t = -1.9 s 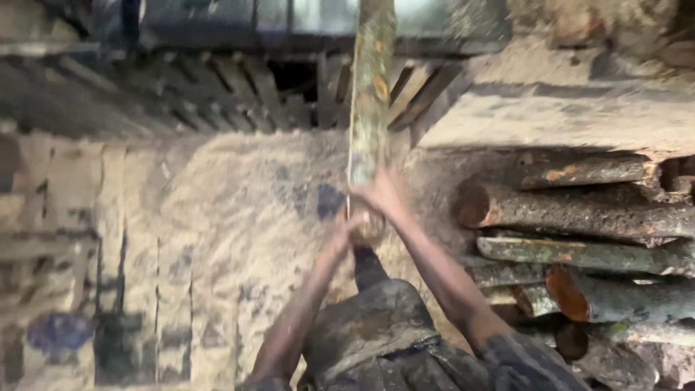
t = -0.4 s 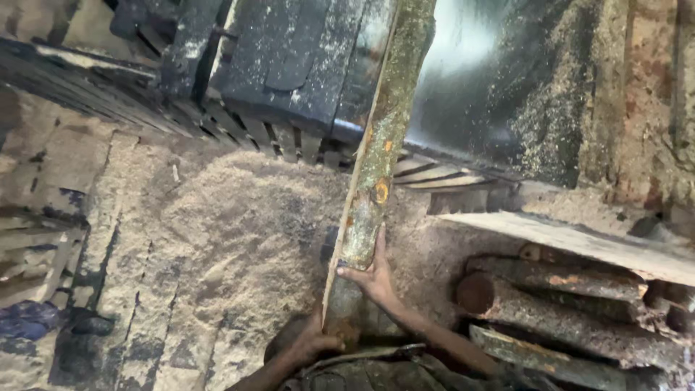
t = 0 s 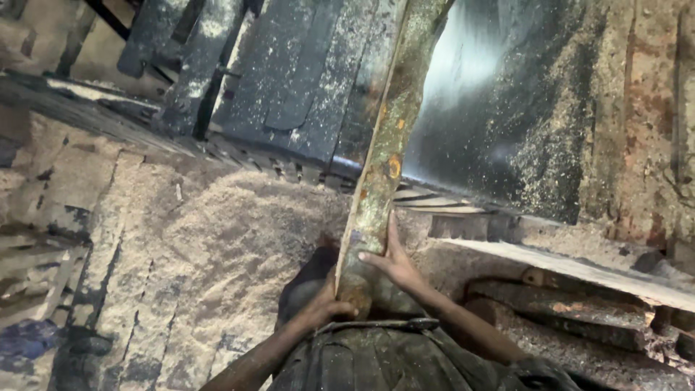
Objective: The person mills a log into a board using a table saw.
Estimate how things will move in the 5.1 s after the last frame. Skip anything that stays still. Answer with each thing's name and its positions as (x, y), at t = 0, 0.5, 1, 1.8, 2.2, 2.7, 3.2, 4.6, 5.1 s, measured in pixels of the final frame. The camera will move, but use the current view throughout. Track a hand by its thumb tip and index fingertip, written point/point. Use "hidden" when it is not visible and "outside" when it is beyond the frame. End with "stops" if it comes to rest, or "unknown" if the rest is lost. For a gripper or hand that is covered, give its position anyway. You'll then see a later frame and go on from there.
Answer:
narrow bark-covered log slab: (397, 114) (421, 62) (420, 43) outside outside outside hidden hidden hidden
oil swab stick: hidden hidden hidden hidden outside outside (473, 188) hidden outside
flat metal scraper: hidden (185, 10) (185, 10) hidden hidden hidden (189, 70) (179, 36) (163, 20)
left hand: (355, 310)/(347, 258) (388, 224)/(365, 179) (398, 125)/(378, 97) (258, 159)/(257, 140) (177, 152)/(178, 139) (214, 74)/(190, 61) (206, 96)/(180, 86) (194, 49)/(197, 48) (209, 69)/(210, 70)
right hand: (361, 255)/(395, 209) (394, 250)/(411, 197) (401, 156)/(412, 140) outside outside (369, 58)/(360, 56) (501, 231)/(503, 236) unknown

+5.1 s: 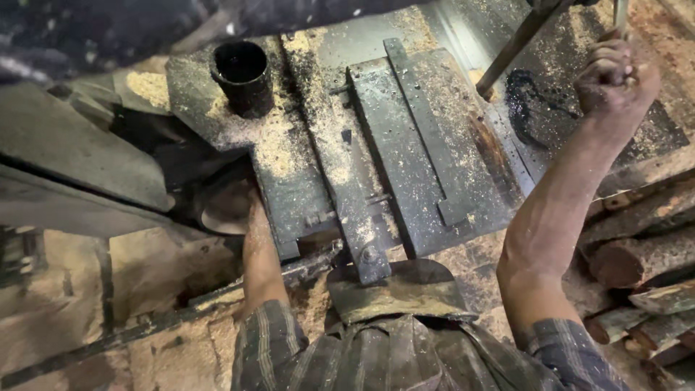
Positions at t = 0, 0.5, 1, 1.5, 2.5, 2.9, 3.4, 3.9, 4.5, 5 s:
oil swab stick: (621, 16) (466, 46) (328, 22) (307, 27) hidden hidden hidden hidden hidden hidden
flat metal scraper: (259, 158) (248, 150) (235, 140) hidden hidden hidden hidden hidden hidden (289, 178)
left hand: (272, 180)/(271, 180) (272, 172)/(271, 173) (252, 158)/(259, 167) outside unknown
right hand: (638, 49)/(621, 30) (481, 77)/(471, 79) (357, 22)/(358, 23) (409, 200)/(418, 180) (432, 222)/(436, 207) (431, 202)/(443, 183) (433, 201)/(444, 184) (435, 202)/(446, 184) (426, 209)/(437, 189) (429, 240)/(439, 222)

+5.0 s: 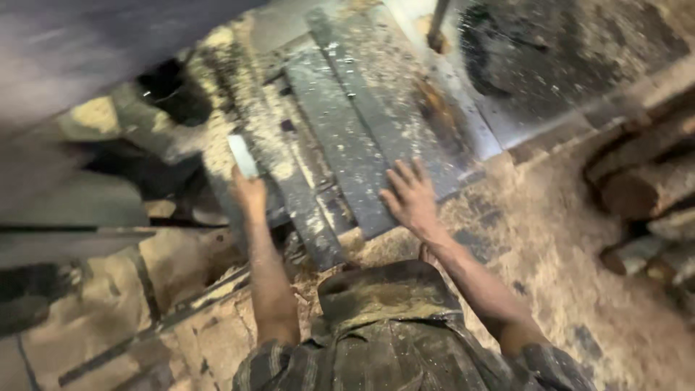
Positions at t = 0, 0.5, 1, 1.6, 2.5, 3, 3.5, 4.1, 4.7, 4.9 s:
flat metal scraper: (243, 159) (229, 162) stops
left hand: (253, 173)/(237, 161) (357, 183)/(323, 162) (668, 245)/(680, 210) outside outside outside outside outside outside/(668, 88) outside/(634, 94)
right hand: (383, 193)/(390, 174) (414, 287)/(407, 238) (662, 268)/(660, 257) outside outside outside outside outside outside outside

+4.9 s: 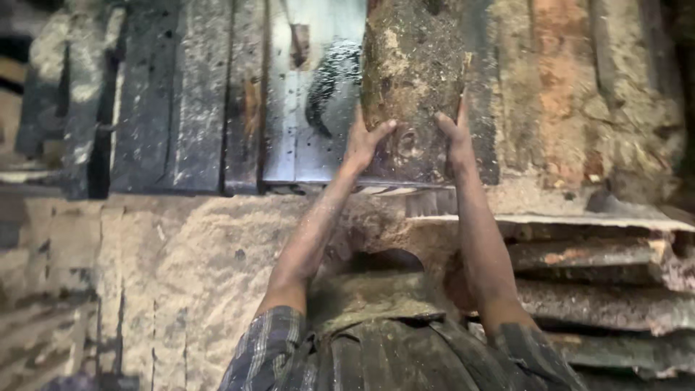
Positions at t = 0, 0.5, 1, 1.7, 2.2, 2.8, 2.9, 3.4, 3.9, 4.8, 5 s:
thick mossy log: (415, 71) (420, 77) (402, 150) (334, 250) (312, 225) (317, 212) (316, 210) (310, 181) (306, 140) (287, 88) (280, 82)
left hand: (399, 128)/(368, 97) (389, 138)/(379, 121) (360, 268)/(350, 243) (296, 325)/(324, 315) (285, 314)/(311, 304) (286, 312)/(304, 302) (286, 311)/(311, 300) (285, 288)/(319, 281) (280, 254)/(312, 244) (265, 187)/(288, 176) (261, 174)/(286, 165)
right hand: (441, 126)/(467, 91) (461, 144)/(441, 139) (404, 255)/(389, 241) outside/(360, 343) (329, 384)/(341, 316) (341, 373)/(357, 307) (339, 373)/(354, 306) (335, 344)/(346, 286) (333, 297)/(345, 245) (325, 211)/(332, 173) (317, 199)/(323, 165)

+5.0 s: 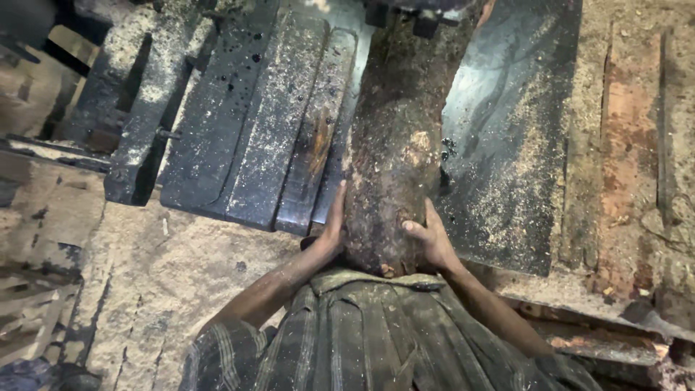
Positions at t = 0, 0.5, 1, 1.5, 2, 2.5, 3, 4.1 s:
thick mossy log: (400, 109) (406, 95) (409, 75) (405, 65) (417, 55) (441, 23) hidden (513, 189)
long dark wooden spacer strip: (318, 130) (318, 130) (318, 130) (318, 130) (318, 130) (324, 117) (330, 125) (314, 130)
left hand: (340, 185)/(357, 183) (345, 164)/(353, 168) (338, 112)/(333, 107) (332, 94)/(331, 94) (309, 230)/(307, 229) (301, 194)/(299, 192) (327, 228)/(289, 210) (462, 238)/(450, 233)
right hand: (406, 225)/(409, 194) (412, 195)/(413, 168) (422, 128)/(420, 118) (420, 81)/(418, 81) (440, 48)/(429, 52) (415, 83)/(422, 77) (310, 174)/(332, 151) (514, 258)/(530, 241)

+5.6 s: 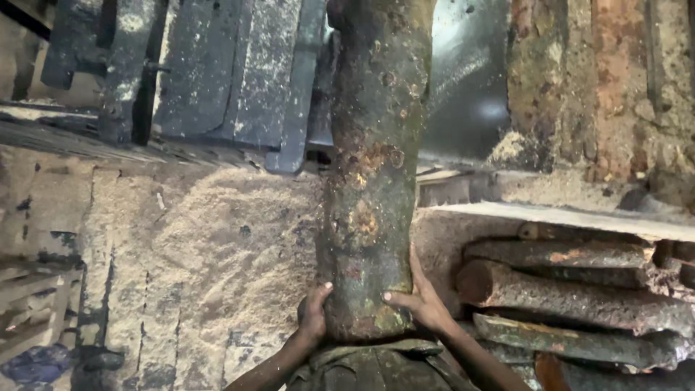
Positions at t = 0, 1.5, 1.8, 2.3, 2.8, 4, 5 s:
thick mossy log: (375, 152) (377, 49) (376, 37) (376, 37) (381, 16) outside (424, 103)
left hand: (325, 288)/(332, 279) (350, 184)/(320, 149) (351, 156)/(322, 125) (372, 207)/(319, 150) (370, 164)/(324, 113) (356, 128)/(326, 100) (372, 176)/(396, 183)
right hand: (387, 297)/(412, 246) (393, 185)/(415, 150) (396, 161)/(416, 128) (392, 169)/(414, 140) (401, 125)/(415, 101) outside (389, 156)/(429, 110)

